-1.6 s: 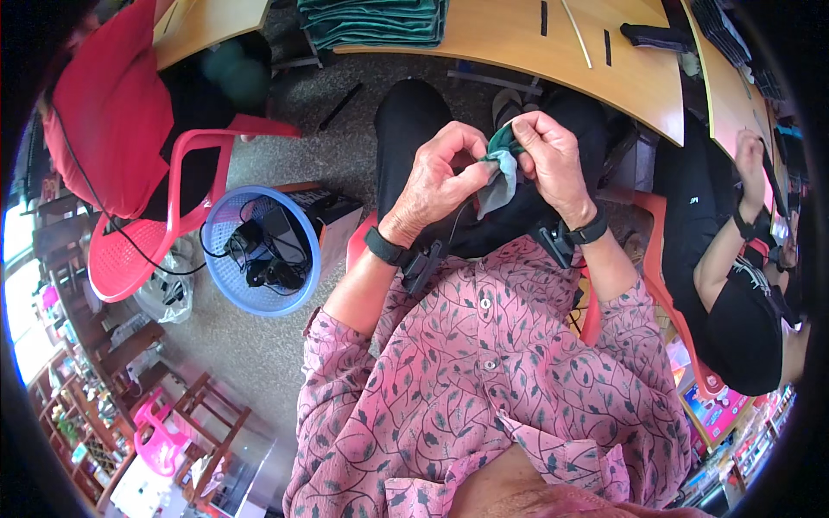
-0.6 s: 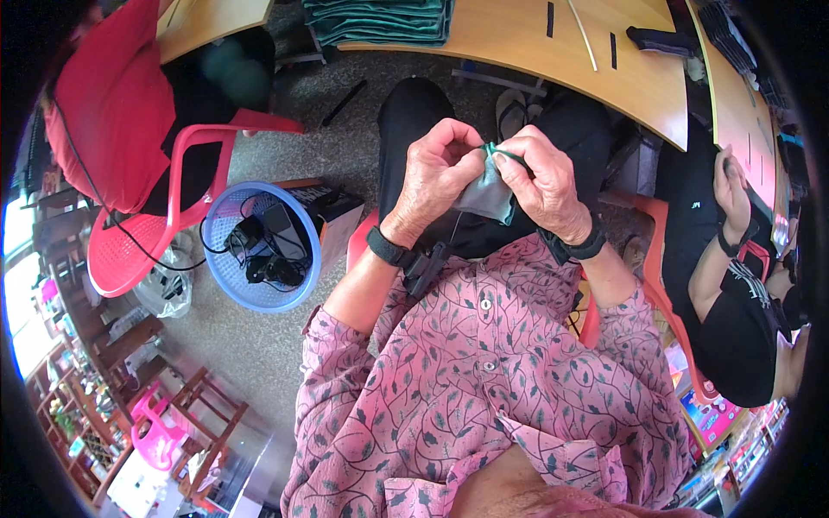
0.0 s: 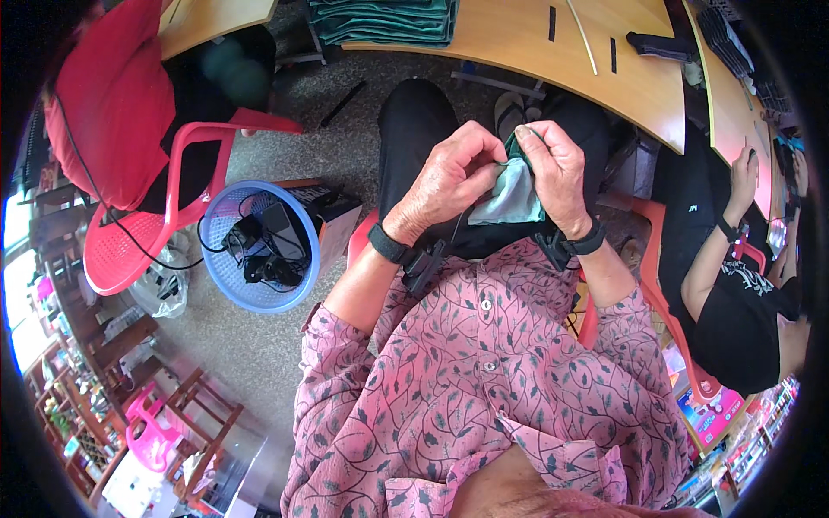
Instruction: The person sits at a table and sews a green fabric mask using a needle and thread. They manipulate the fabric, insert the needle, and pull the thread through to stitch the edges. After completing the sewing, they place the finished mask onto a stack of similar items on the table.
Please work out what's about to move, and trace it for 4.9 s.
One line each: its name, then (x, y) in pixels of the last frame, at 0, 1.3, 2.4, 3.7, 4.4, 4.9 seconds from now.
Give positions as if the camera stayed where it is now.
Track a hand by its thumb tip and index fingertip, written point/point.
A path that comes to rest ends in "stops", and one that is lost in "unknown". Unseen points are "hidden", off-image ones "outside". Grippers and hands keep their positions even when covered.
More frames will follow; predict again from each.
green fabric piece: (510, 189) (492, 135) (485, 114) (502, 136) (507, 140) (490, 146)
left hand: (492, 165)/(497, 157) (480, 142)/(477, 134) (484, 143)/(479, 132) (493, 150)/(491, 142) (491, 153)/(493, 160) (472, 146)/(475, 134)
right hand: (522, 131)/(521, 136) (504, 148)/(497, 155) (501, 149)/(496, 150) (520, 134)/(503, 133) (524, 119)/(512, 128) (495, 169)/(492, 169)

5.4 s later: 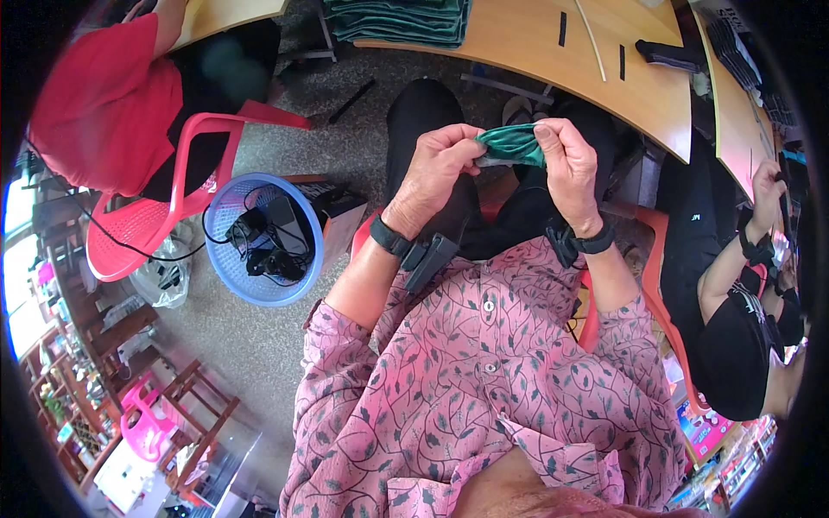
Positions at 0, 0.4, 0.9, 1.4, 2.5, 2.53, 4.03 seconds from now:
green fabric piece: (510, 145) (512, 176) (499, 157) (503, 133) (485, 142) (485, 142) (505, 150)
left hand: (480, 145)/(488, 141) (501, 170)/(496, 185) (488, 139)/(494, 155) (501, 152)/(496, 149) (472, 138)/(470, 124) (474, 137)/(472, 125) (496, 156)/(495, 148)
right hand: (536, 131)/(534, 133) (512, 136)/(511, 135) (512, 153)/(519, 146) (514, 146)/(520, 145) (495, 164)/(498, 165) (497, 164)/(500, 164) (516, 150)/(519, 147)

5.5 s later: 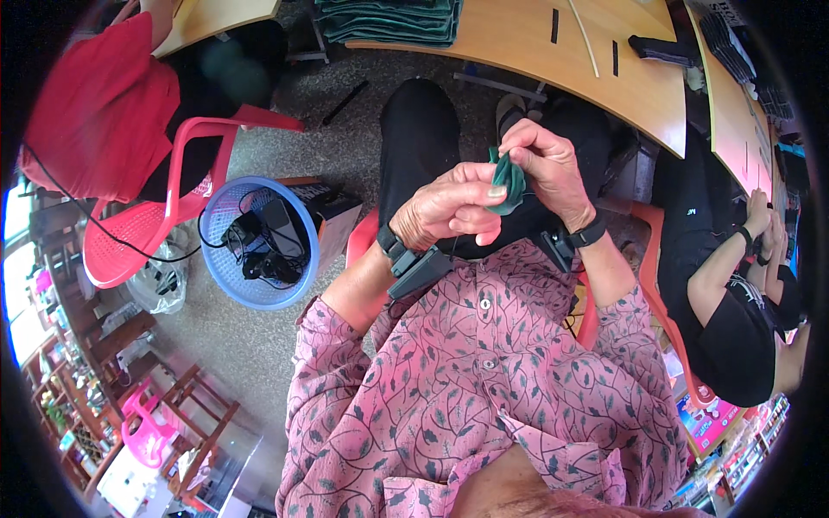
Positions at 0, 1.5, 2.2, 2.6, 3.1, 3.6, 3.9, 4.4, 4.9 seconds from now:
green fabric piece: (508, 181) (495, 131) (500, 143) (496, 145) (488, 146) (496, 167) (507, 190) (495, 154) (517, 150)
left hand: (498, 183)/(514, 197) (473, 132)/(472, 144) (496, 161)/(493, 144) (496, 157)/(489, 139) (479, 142)/(476, 129) (487, 147)/(500, 144) (507, 174)/(523, 174) (500, 160)/(506, 156) (492, 149)/(478, 163)
right hand: (509, 150)/(504, 149) (518, 144)/(520, 137) (522, 140)/(524, 137) (516, 143)/(511, 135) (512, 148)/(506, 141) (526, 132)/(517, 127) (514, 133)/(506, 128) (514, 140)/(516, 142) (555, 110)/(551, 115)

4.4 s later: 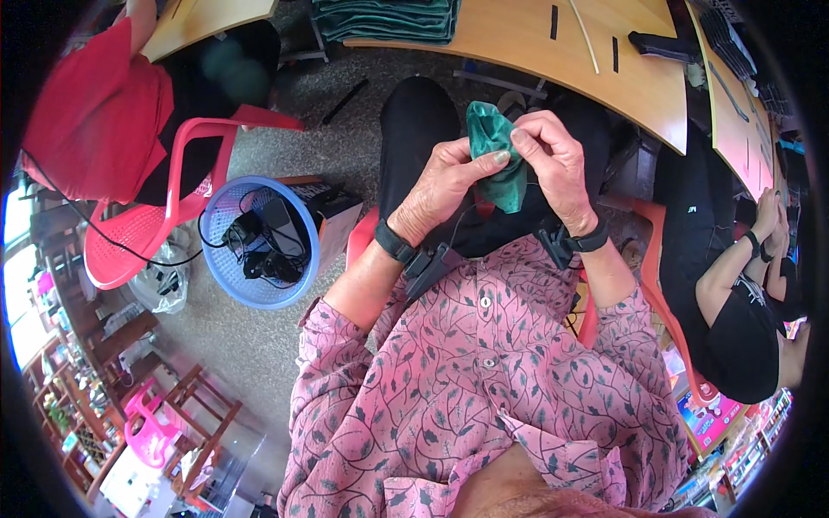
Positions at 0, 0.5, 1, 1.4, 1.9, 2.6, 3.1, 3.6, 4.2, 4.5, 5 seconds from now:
green fabric piece: (496, 153) (519, 149) (492, 155) (500, 164) (508, 150) (480, 128) (487, 128) (497, 135) (497, 137) (490, 138) (490, 135)
left hand: (501, 159)/(508, 155) (493, 148)/(479, 163) (479, 138)/(492, 130) (482, 135)/(492, 137) (492, 149)/(506, 160) (492, 154)/(497, 146) (505, 157)/(499, 157) (496, 157)/(504, 164) (499, 157)/(509, 168) (492, 158)/(503, 174) (495, 152)/(499, 159)
right hand: (515, 139)/(518, 141) (557, 108)/(553, 113) (559, 105)/(553, 84) (509, 135)/(505, 139) (514, 128)/(515, 127) (525, 118)/(511, 127) (512, 131)/(511, 127) (523, 121)/(520, 121) (513, 124)/(514, 121) (504, 123)/(505, 120) (517, 117)/(517, 119)

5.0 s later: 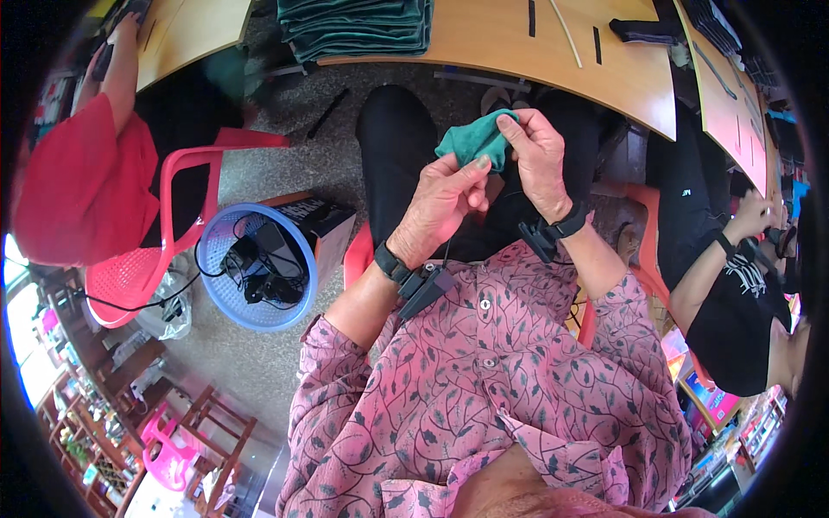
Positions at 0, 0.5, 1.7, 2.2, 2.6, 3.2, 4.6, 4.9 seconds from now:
green fabric piece: (475, 141) (482, 150) (427, 114) (407, 109) (422, 110) (455, 126) (495, 128) (470, 125)
thin wooden stick: (567, 31) (567, 31) (559, 48) (449, 162) (464, 165) (538, 121) (539, 124) (488, 141)
left hand: (482, 159)/(487, 166) (486, 167)/(493, 186) (443, 130)/(456, 142) (417, 121)/(433, 131) (440, 130)/(459, 143) (462, 142)/(481, 147) (476, 161)/(478, 151) (456, 147)/(455, 134)
right hand: (501, 120)/(502, 122) (489, 130)/(489, 124) (583, 78)/(587, 66) (495, 181)/(491, 178) (483, 175)/(487, 177) (525, 121)/(516, 138) (533, 120)/(516, 115) (509, 160)/(494, 142)

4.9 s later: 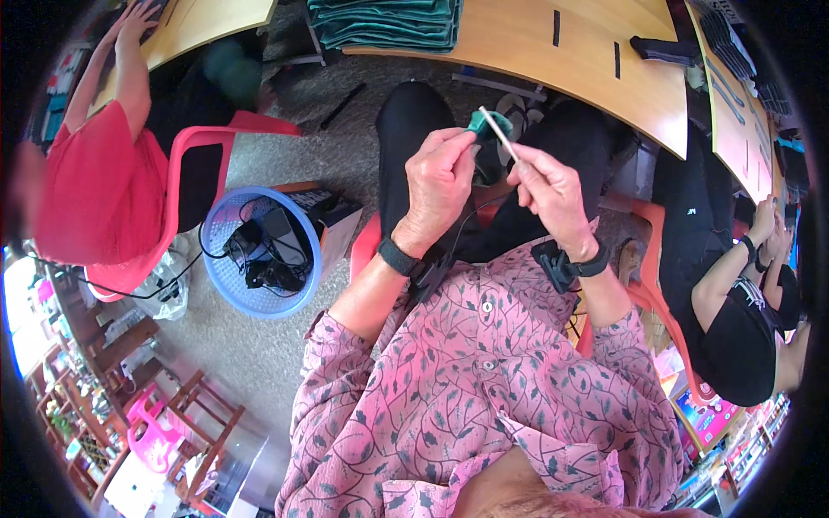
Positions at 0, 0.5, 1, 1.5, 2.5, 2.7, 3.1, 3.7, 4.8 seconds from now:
green fabric piece: (487, 127) (440, 108) (451, 116) (473, 129) (474, 160) (475, 160) (483, 164) (473, 163) (472, 167)
thin wooden stick: (505, 142) (485, 165) (491, 165) (503, 168) (506, 173) hidden hidden hidden (498, 178)
left hand: (472, 147)/(472, 134) (459, 143)/(456, 125) (467, 152)/(473, 133) (487, 170)/(498, 160) (466, 140)/(470, 131) (465, 139)/(468, 130) (482, 151)/(482, 146) (471, 144)/(476, 129) (476, 147)/(484, 138)
right hand: (523, 165)/(509, 146) (504, 183)/(488, 174) (504, 180)/(488, 177) (511, 170)/(499, 157) (513, 181)/(499, 164) (509, 180)/(500, 166) (517, 176)/(512, 168) (508, 178)/(505, 167) (502, 183)/(495, 158)

